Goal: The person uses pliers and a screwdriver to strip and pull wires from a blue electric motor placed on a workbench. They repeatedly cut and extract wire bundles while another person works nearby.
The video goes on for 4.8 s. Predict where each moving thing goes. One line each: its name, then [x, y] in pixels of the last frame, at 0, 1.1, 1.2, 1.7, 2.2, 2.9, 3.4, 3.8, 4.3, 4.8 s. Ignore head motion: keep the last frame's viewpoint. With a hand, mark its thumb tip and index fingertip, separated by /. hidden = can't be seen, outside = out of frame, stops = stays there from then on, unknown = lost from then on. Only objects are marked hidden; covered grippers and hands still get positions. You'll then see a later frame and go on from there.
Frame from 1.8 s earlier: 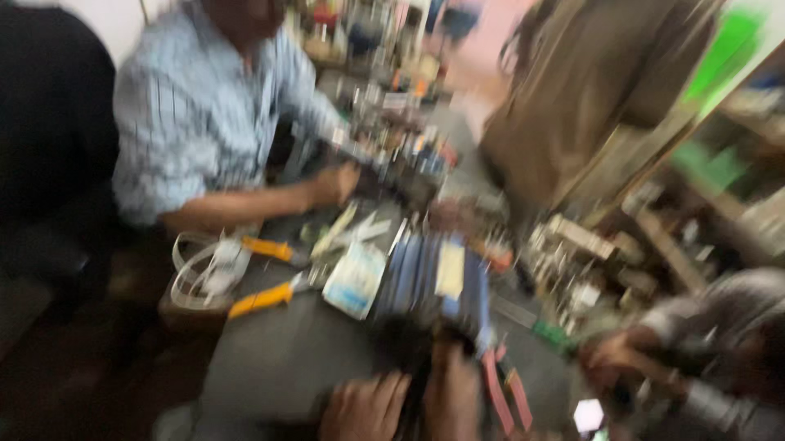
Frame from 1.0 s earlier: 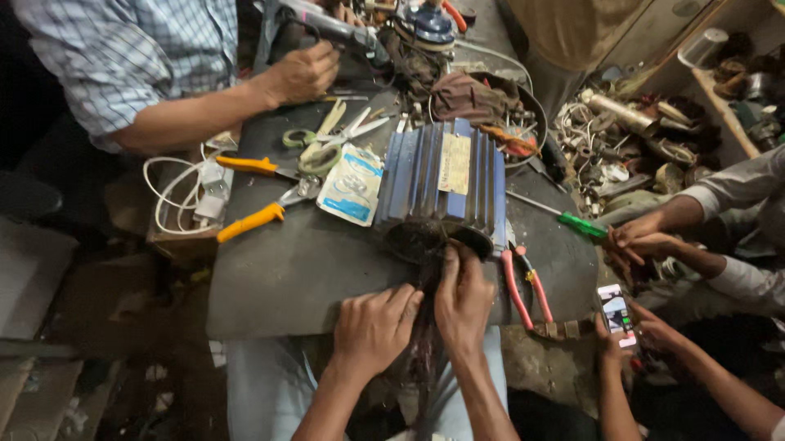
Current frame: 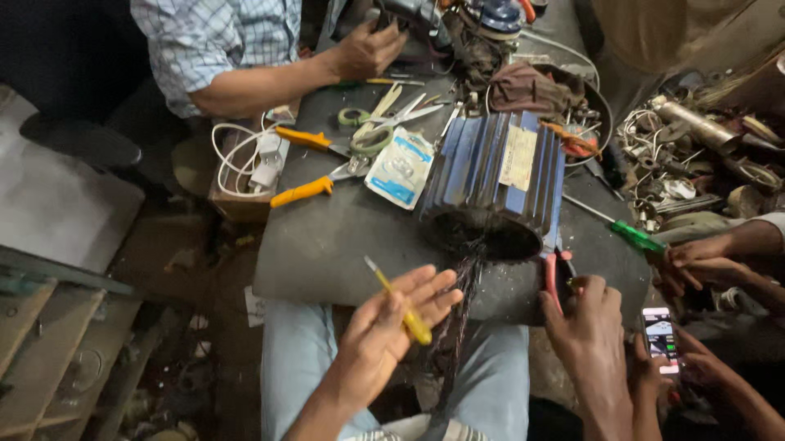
red-handled pliers: [556, 272] [504, 265] [508, 265] [500, 265] [490, 256] [505, 260] [500, 258] [483, 246] [503, 258] [502, 251]
small yellow screwdriver: [404, 309] [403, 202] [403, 202] [405, 203] [403, 204] [405, 201] [404, 200] stops
left hand: [393, 290]/[430, 271] [409, 205]/[395, 206] [409, 204]/[394, 206] [410, 206]/[397, 206] [410, 207]/[398, 206] [408, 206]/[396, 203] [408, 206]/[398, 203] [423, 224]/[416, 174] [430, 221]/[420, 176] [429, 221]/[419, 175]
right hand: [544, 295]/[580, 280] [526, 268]/[506, 267] [534, 260]/[511, 268] [526, 272]/[503, 256] [479, 277]/[501, 285] [539, 255]/[512, 259] [518, 256]/[501, 242] [472, 260]/[493, 271] [532, 255]/[502, 252] [525, 249]/[509, 250]

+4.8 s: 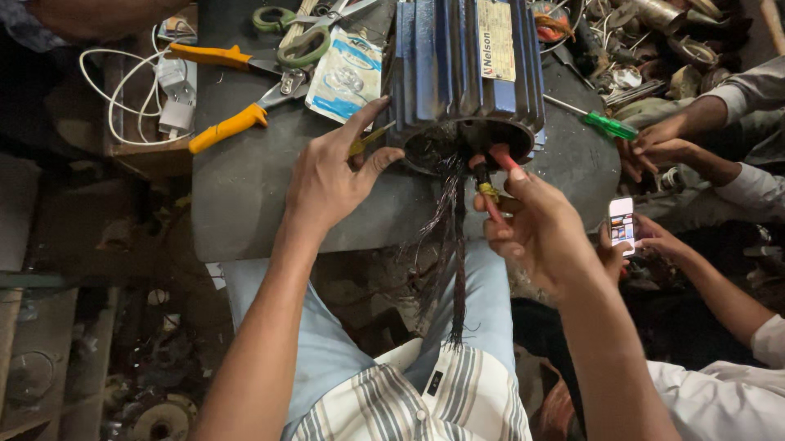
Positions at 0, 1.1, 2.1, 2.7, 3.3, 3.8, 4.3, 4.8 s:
red-handled pliers: [492, 175] [493, 179] [476, 252] [517, 288] [520, 322] [541, 324] [540, 183] [540, 183]
small yellow screwdriver: [367, 141] [364, 144] [360, 144] [360, 145] [360, 151] [352, 149] [386, 251] [567, 201]
left hand: [406, 155]/[383, 97] [403, 156]/[382, 96] [396, 148]/[378, 118] [383, 147]/[368, 145] [374, 147]/[361, 149] [370, 139]/[361, 150] [390, 245]/[423, 217] [473, 233]/[491, 185]
right hand: [520, 170]/[498, 173] [528, 156]/[484, 167] [481, 294]/[495, 274] [515, 336]/[526, 307] [517, 369]/[524, 339] [544, 360]/[542, 325] [534, 213]/[545, 203] [547, 237]/[559, 214]

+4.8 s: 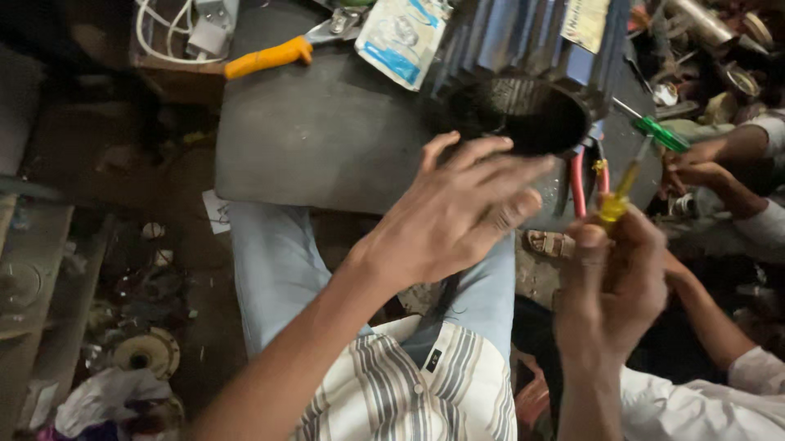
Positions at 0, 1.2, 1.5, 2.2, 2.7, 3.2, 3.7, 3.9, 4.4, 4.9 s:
small yellow screwdriver: [619, 196] [544, 104] [541, 87] [541, 88] [535, 134] [519, 100] [545, 147] [531, 225] [555, 272] [555, 283]
bundle of dark copper wires: [449, 292] [452, 205] [454, 207] [456, 217] [464, 210] [457, 228] [467, 225] stops
left hand: [527, 204]/[544, 164] [432, 206]/[418, 192] [430, 207]/[418, 193] [429, 209]/[417, 194] [430, 206]/[418, 190] [431, 206]/[419, 191] [446, 194]/[437, 176] [502, 176]/[512, 146] [520, 94]/[512, 98] [511, 86]/[512, 98]
right hand: [589, 229]/[604, 209] [535, 94]/[553, 113] [546, 96]/[538, 121] [543, 86]/[545, 91] [558, 133]/[544, 143] [518, 117]/[529, 105] [540, 153]/[554, 131] [527, 235]/[540, 208] [550, 281]/[562, 260] [551, 288]/[562, 264]

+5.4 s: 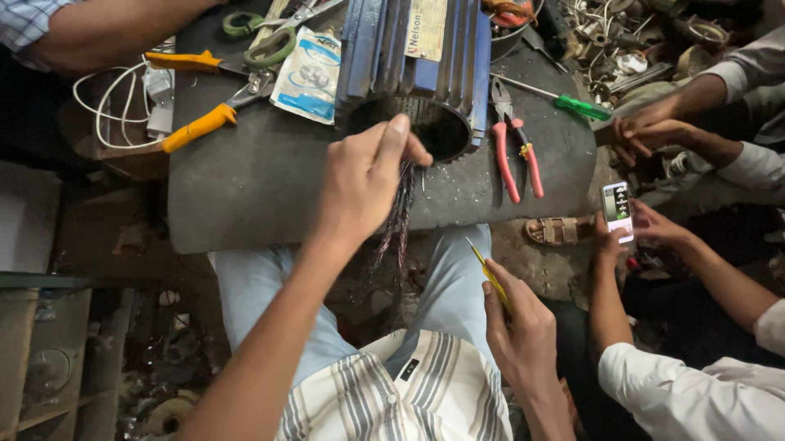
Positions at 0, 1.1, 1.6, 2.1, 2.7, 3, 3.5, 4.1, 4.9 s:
small yellow screwdriver: [491, 277] [435, 168] [440, 167] [436, 157] [427, 156] [429, 163] [427, 155] [421, 139] [426, 183]
bundle of dark copper wires: [400, 227] [400, 227] [384, 220] [387, 217] [384, 222] [385, 218] [387, 214] [390, 221] [377, 213]
left hand: [404, 124]/[419, 149] [306, 202]/[316, 178] [383, 205]/[378, 164] [376, 203]/[375, 176] [374, 200]/[371, 178] [373, 202]/[372, 181] [379, 202]/[376, 178] [376, 205]/[377, 177] [368, 200]/[364, 171]
right hand: [489, 287]/[492, 262] [440, 174]/[445, 160] [451, 173]/[448, 173] [450, 161]/[449, 171] [434, 163]/[441, 193] [433, 169]/[441, 189] [427, 158]/[441, 174] [427, 145]/[430, 156] [435, 201]/[435, 219]

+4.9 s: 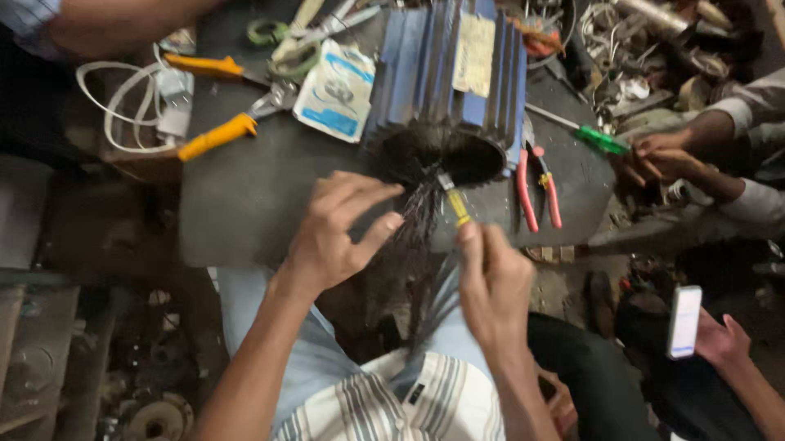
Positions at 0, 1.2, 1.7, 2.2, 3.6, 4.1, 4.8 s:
red-handled pliers: [535, 175] [471, 291] [524, 301] [448, 213] [458, 221] [449, 211] [441, 217]
small yellow screwdriver: [457, 206] [343, 136] stops
left hand: [403, 224]/[397, 192] [353, 139]/[344, 145] [352, 141]/[342, 147] [349, 136]/[342, 141] [345, 139]/[334, 148] stops
right hand: [467, 225]/[464, 242] [466, 337]/[492, 302] [514, 341]/[516, 319] [479, 256]/[464, 235] [483, 271]/[461, 224] [469, 249]/[458, 221] [451, 259]/[456, 230]

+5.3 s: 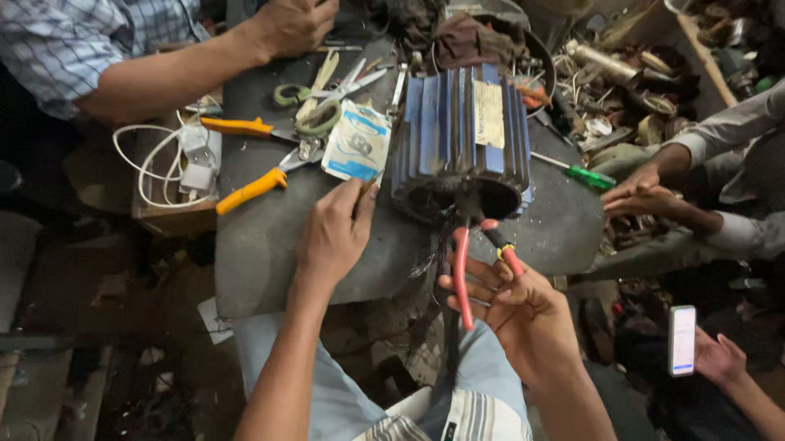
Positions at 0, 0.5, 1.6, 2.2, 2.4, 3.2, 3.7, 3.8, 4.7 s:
red-handled pliers: [478, 251] [476, 241] [486, 280] [487, 240] [487, 252] [487, 335] [505, 353] [506, 350] [560, 240]
small yellow screwdriver: [368, 185] hidden [376, 193] [379, 192] [377, 189] [462, 264] [476, 255] [473, 251] [428, 393]
left hand: [373, 188]/[364, 193] [377, 190]/[370, 196] [380, 194]/[374, 195] [384, 197]/[374, 201] [383, 196]/[372, 201] [465, 254]/[476, 222] [440, 252]/[465, 221] [442, 254]/[457, 227] [447, 344]/[445, 313]
right hand: [507, 291]/[491, 263] [473, 259]/[468, 225] [502, 314]/[490, 278] [497, 276]/[486, 238] [489, 292]/[475, 269] [508, 391]/[491, 344] [526, 414]/[507, 363] [528, 410]/[510, 362] [534, 280]/[546, 262]

